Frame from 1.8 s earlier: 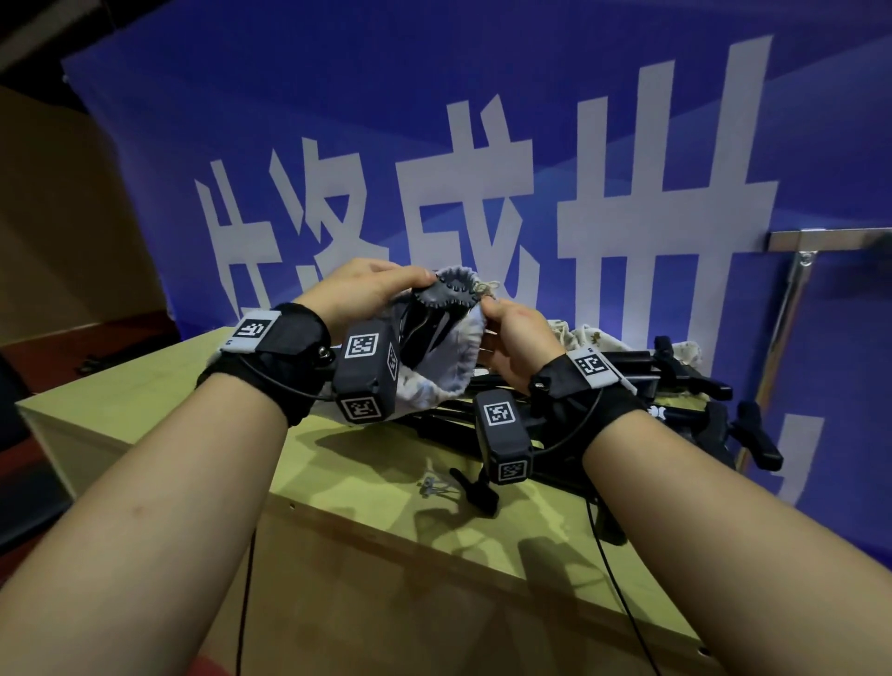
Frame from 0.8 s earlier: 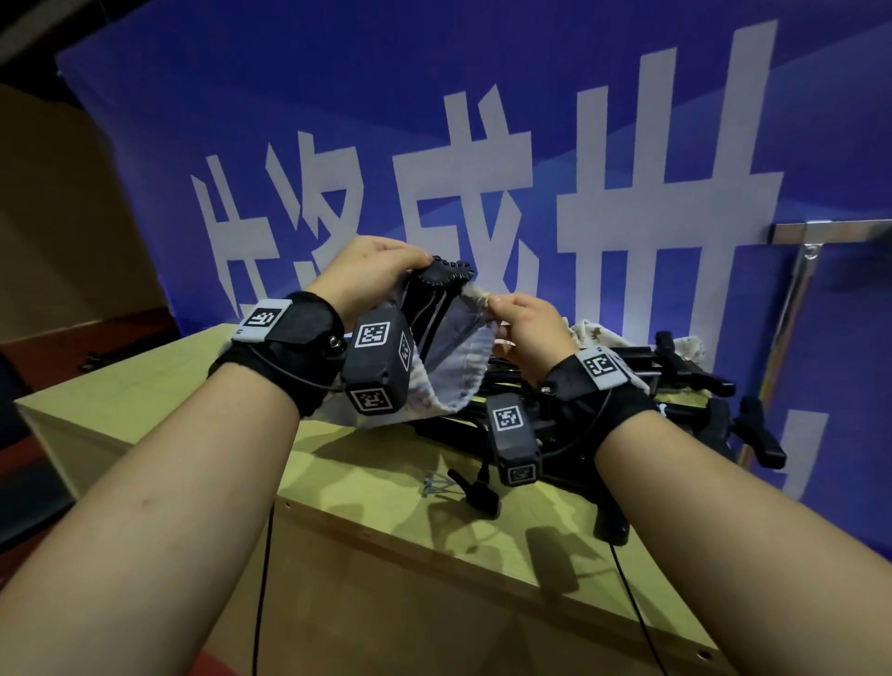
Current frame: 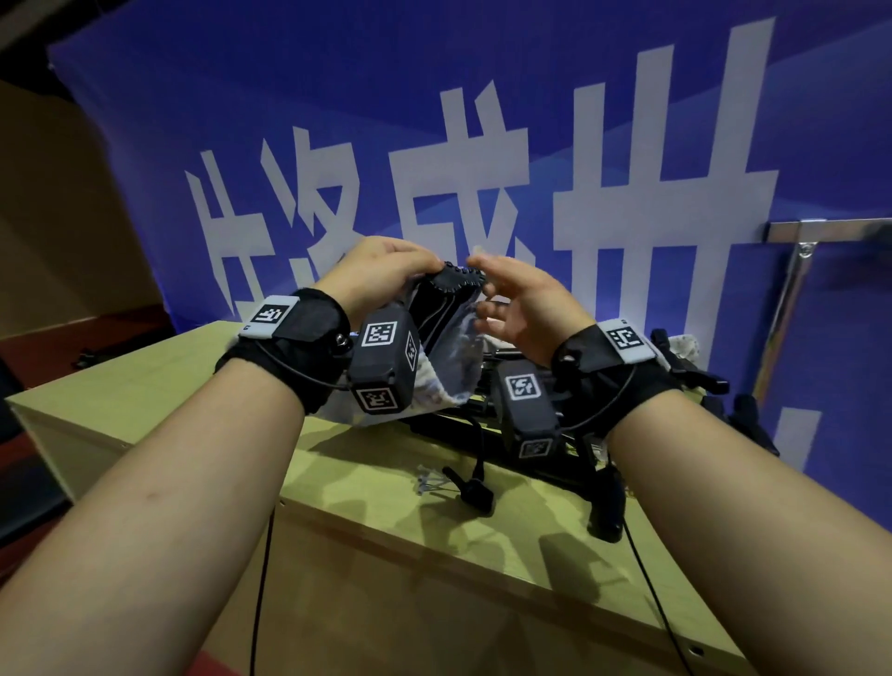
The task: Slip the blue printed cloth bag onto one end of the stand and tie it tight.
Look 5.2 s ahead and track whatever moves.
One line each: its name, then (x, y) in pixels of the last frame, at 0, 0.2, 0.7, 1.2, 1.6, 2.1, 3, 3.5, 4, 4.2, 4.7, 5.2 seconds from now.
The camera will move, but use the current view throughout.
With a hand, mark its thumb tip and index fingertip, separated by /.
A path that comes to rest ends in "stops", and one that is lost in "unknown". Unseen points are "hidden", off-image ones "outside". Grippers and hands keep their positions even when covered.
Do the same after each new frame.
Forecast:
pale blue printed drawstring bag: (440, 371) (432, 378) (405, 366) (392, 358) (410, 362) (418, 364) (434, 337) (432, 335) (433, 337) (438, 331) (437, 333) (370, 385)
black pump-like stand: (440, 301) (438, 305) (428, 291) (426, 278) (431, 264) (443, 257) (456, 284) (447, 287) (460, 302) (463, 300) (456, 285) (429, 207)
left hand: (443, 259)/(452, 266) (437, 249)/(445, 254) (358, 296)/(393, 293) (370, 290)/(403, 247) (409, 264)/(436, 239) (431, 244)/(439, 227) (439, 267)/(442, 240) (438, 271)/(451, 265) (445, 280)/(468, 281) (454, 280)/(477, 286) (460, 272)/(480, 261) (434, 190)/(430, 185)
right hand: (472, 261)/(465, 265) (434, 287)/(441, 276) (440, 261)/(460, 244) (442, 258)/(458, 265) (438, 263)/(450, 267) (422, 294)/(432, 294) (466, 245)/(467, 253) (477, 238)/(471, 248) (482, 246)/(483, 247) (479, 234)/(477, 240) (479, 222)/(476, 227) (462, 150)/(465, 150)

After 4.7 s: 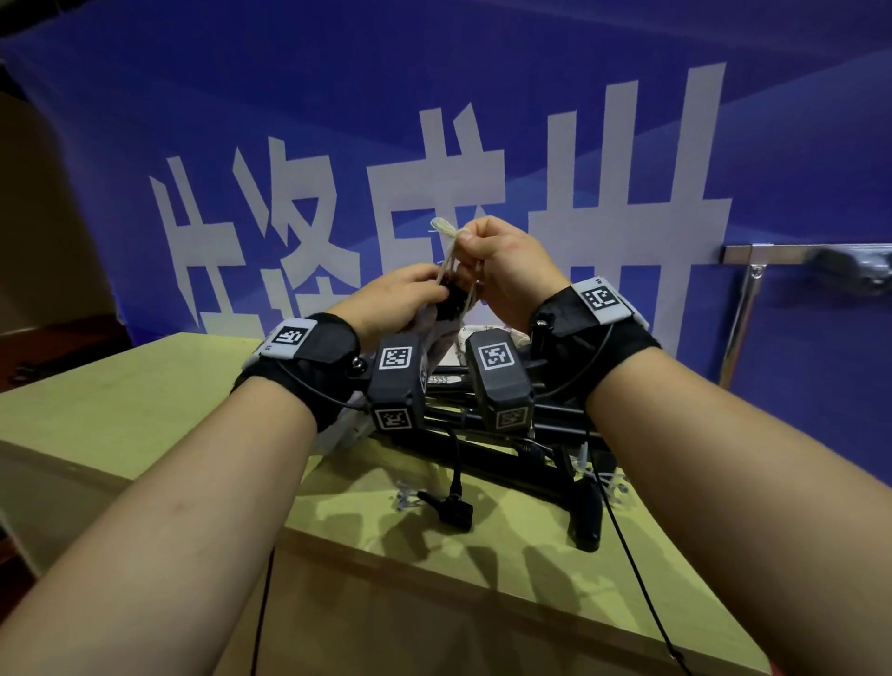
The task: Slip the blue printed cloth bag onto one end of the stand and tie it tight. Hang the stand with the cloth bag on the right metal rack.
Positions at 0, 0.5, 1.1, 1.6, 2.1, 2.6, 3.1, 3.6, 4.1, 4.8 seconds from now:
pale blue printed drawstring bag: (429, 348) (377, 400) (644, 307) outside (885, 514) (845, 461) (816, 451) (812, 484) (842, 427) (842, 427)
black pump-like stand: (449, 302) (428, 227) outside outside outside outside (891, 325) (884, 331) (873, 338) hidden
left hand: (445, 288)/(464, 278) (422, 208)/(418, 204) (728, 22)/(736, 1) outside outside (876, 279)/(888, 285) (852, 303)/(864, 298) (789, 302)/(795, 304) (467, 327)/(469, 333) (412, 370)/(412, 373)
right hand: (464, 240)/(462, 245) (451, 171)/(455, 171) outside outside outside outside outside (850, 311)/(848, 312) (539, 362)/(539, 364) (502, 369)/(498, 373)

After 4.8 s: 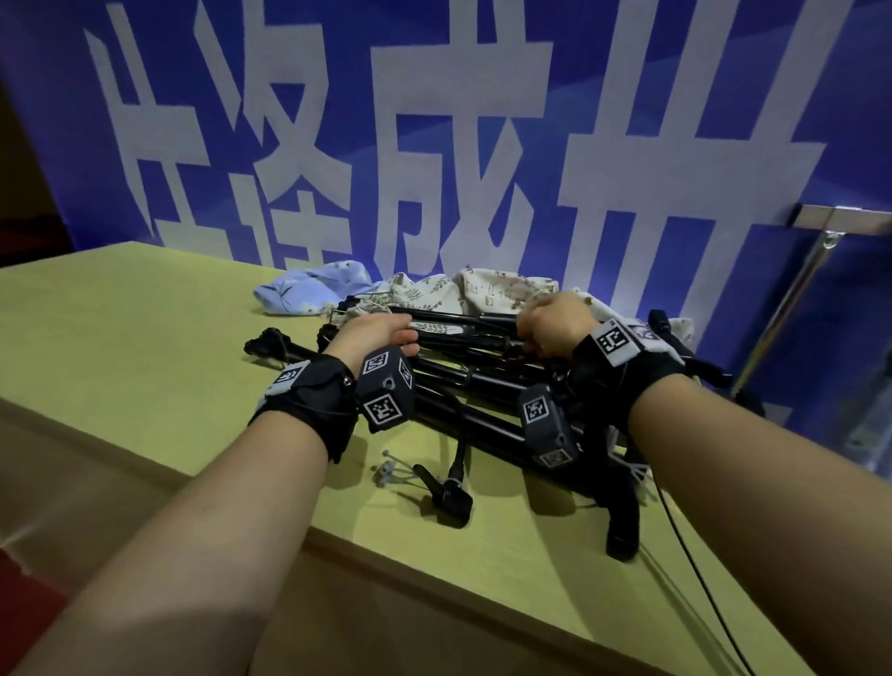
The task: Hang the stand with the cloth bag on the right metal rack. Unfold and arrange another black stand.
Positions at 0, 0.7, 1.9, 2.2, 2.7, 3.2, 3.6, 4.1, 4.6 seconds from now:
black pump-like stand with hose and wire foot: (481, 323) (492, 329) (492, 287) (481, 285) (455, 288) (454, 305) (444, 292) (402, 285) (380, 291)
left hand: (412, 315)/(410, 319) (433, 299)/(431, 301) (354, 276)/(332, 267) (385, 276)/(359, 260) (424, 277)/(402, 264) (400, 282)/(372, 270) (422, 267)/(421, 272) (427, 268)/(422, 274) (410, 266)/(412, 277)
right hand: (522, 325)/(517, 330) (506, 330)/(512, 315) (511, 298)/(496, 281) (483, 293)/(477, 285) (438, 291)/(441, 288) (447, 325)/(445, 303) (493, 318)/(489, 308) (489, 298)/(499, 282) (520, 303)/(517, 318)

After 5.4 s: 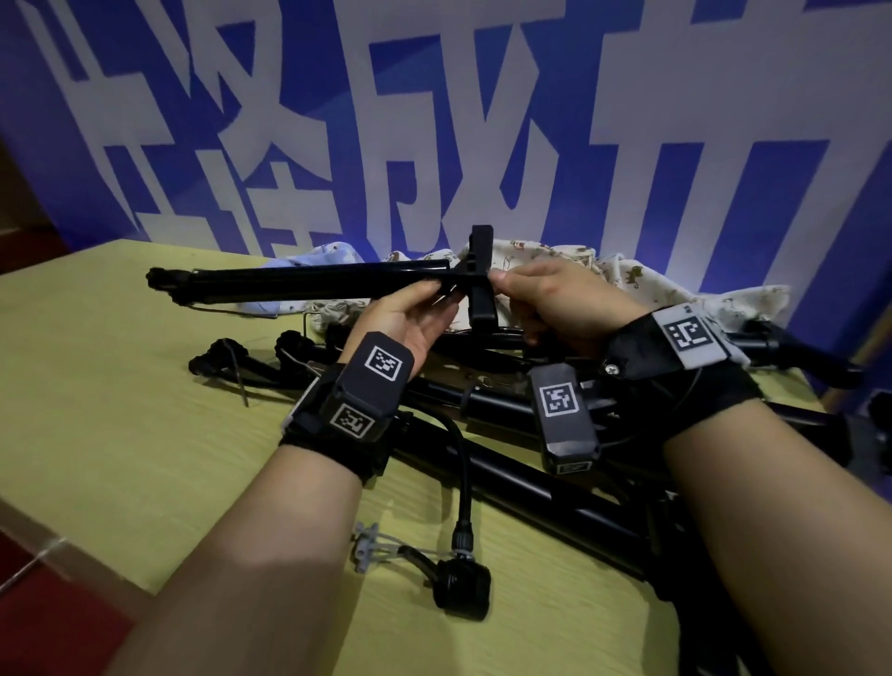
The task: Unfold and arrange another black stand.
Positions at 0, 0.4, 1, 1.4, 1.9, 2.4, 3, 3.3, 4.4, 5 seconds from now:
black pump-like stand with hose and wire foot: (334, 282) (312, 280) (314, 276) (320, 280) (301, 276) (239, 307) (273, 333) (276, 346) (252, 380) (246, 383)
left hand: (437, 284)/(442, 272) (446, 291)/(447, 274) (446, 294)/(445, 281) (445, 287)/(445, 274) (463, 288)/(472, 278) (406, 265)/(412, 265) (447, 263)/(464, 299) (475, 316)/(479, 321) (415, 282)/(419, 270) (410, 282)/(414, 269)
right hand: (490, 271)/(484, 301) (493, 268)/(497, 302) (495, 253)/(491, 287) (492, 269)/(495, 308) (474, 277)/(463, 306) (482, 330)/(499, 335) (497, 251)/(469, 254) (501, 250)/(464, 262) (478, 367)/(489, 362) (487, 372)/(499, 367)

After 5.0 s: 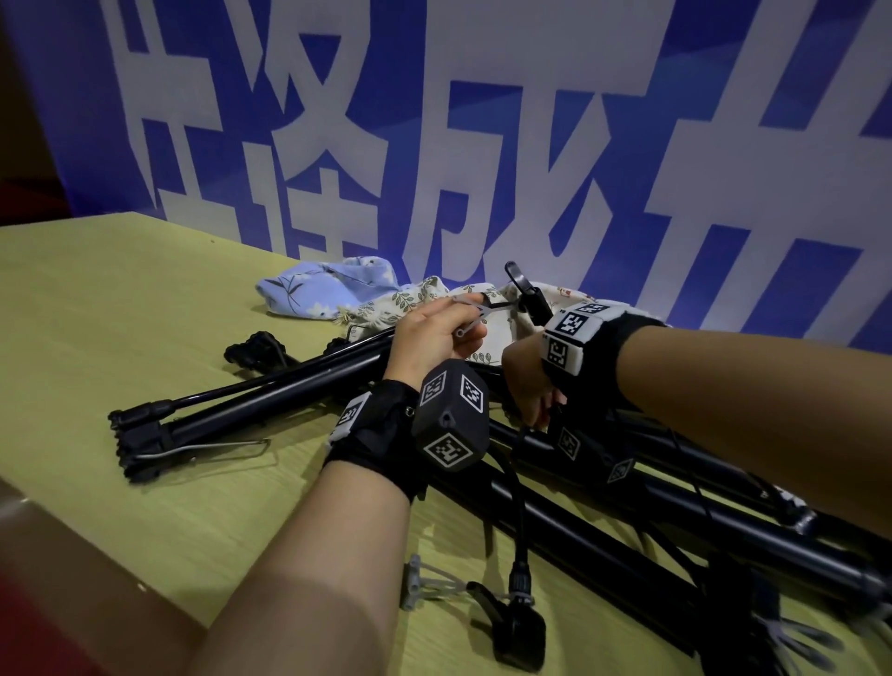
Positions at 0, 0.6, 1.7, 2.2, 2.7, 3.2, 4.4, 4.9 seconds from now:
black pump-like stand with hose and wire foot: (295, 389) (298, 389) (297, 389) (314, 388) (321, 390) stops
small metal inflation needle: hidden hidden hidden (563, 330) (550, 311) (538, 314) (541, 312) (530, 333)
left hand: (475, 313)/(485, 302) (474, 312)/(487, 303) (480, 313)/(490, 302) (488, 310)/(498, 303) (509, 314)/(536, 315) (507, 308)/(530, 303) (514, 315)/(529, 313) (515, 319)/(542, 322)
right hand: (530, 413)/(541, 410) (525, 419)/(540, 404) (536, 418)/(548, 415) (579, 332)/(567, 332) (571, 308)/(565, 315) (555, 309)/(554, 317) (544, 304)/(558, 311) (537, 329)/(539, 340)

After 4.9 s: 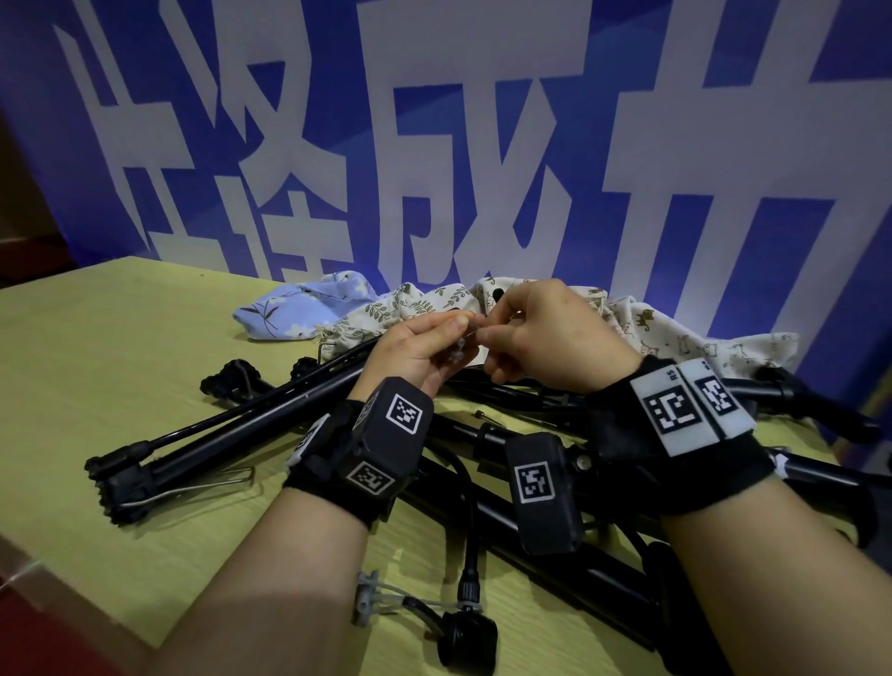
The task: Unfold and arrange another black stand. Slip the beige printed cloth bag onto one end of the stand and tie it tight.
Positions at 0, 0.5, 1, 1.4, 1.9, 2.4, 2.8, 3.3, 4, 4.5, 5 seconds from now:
black pump-like stand with hose and wire foot: (270, 421) (272, 416) (275, 411) (275, 407) (276, 407) (275, 408) (272, 418) (271, 414) (314, 394) stops
beige printed cloth bag: (648, 326) (648, 326) (648, 326) (648, 326) (648, 326) (648, 326) (648, 326) (648, 326) (530, 314) (458, 267) (452, 326)
small metal inflation needle: (472, 333) (474, 328) (475, 322) (468, 311) (465, 306) (462, 301) (463, 305) hidden hidden hidden hidden
left hand: (463, 320)/(483, 321) (466, 318)/(485, 318) (455, 310)/(481, 314) (454, 303)/(477, 307) (468, 306)/(486, 311) (452, 296)/(469, 299) (450, 292)/(461, 301) (426, 312)/(424, 298) (458, 363)/(463, 325) (449, 286)/(426, 280) (423, 294)/(442, 300)
right hand: (479, 328)/(483, 339) (474, 318)/(491, 320) (485, 327)/(487, 319) (473, 315)/(480, 309) (474, 309)/(476, 309) (532, 252)/(530, 268) (501, 313)/(490, 305) (525, 302)/(523, 329) (573, 282)/(563, 308) (488, 182)/(468, 192) (496, 273)/(485, 237)

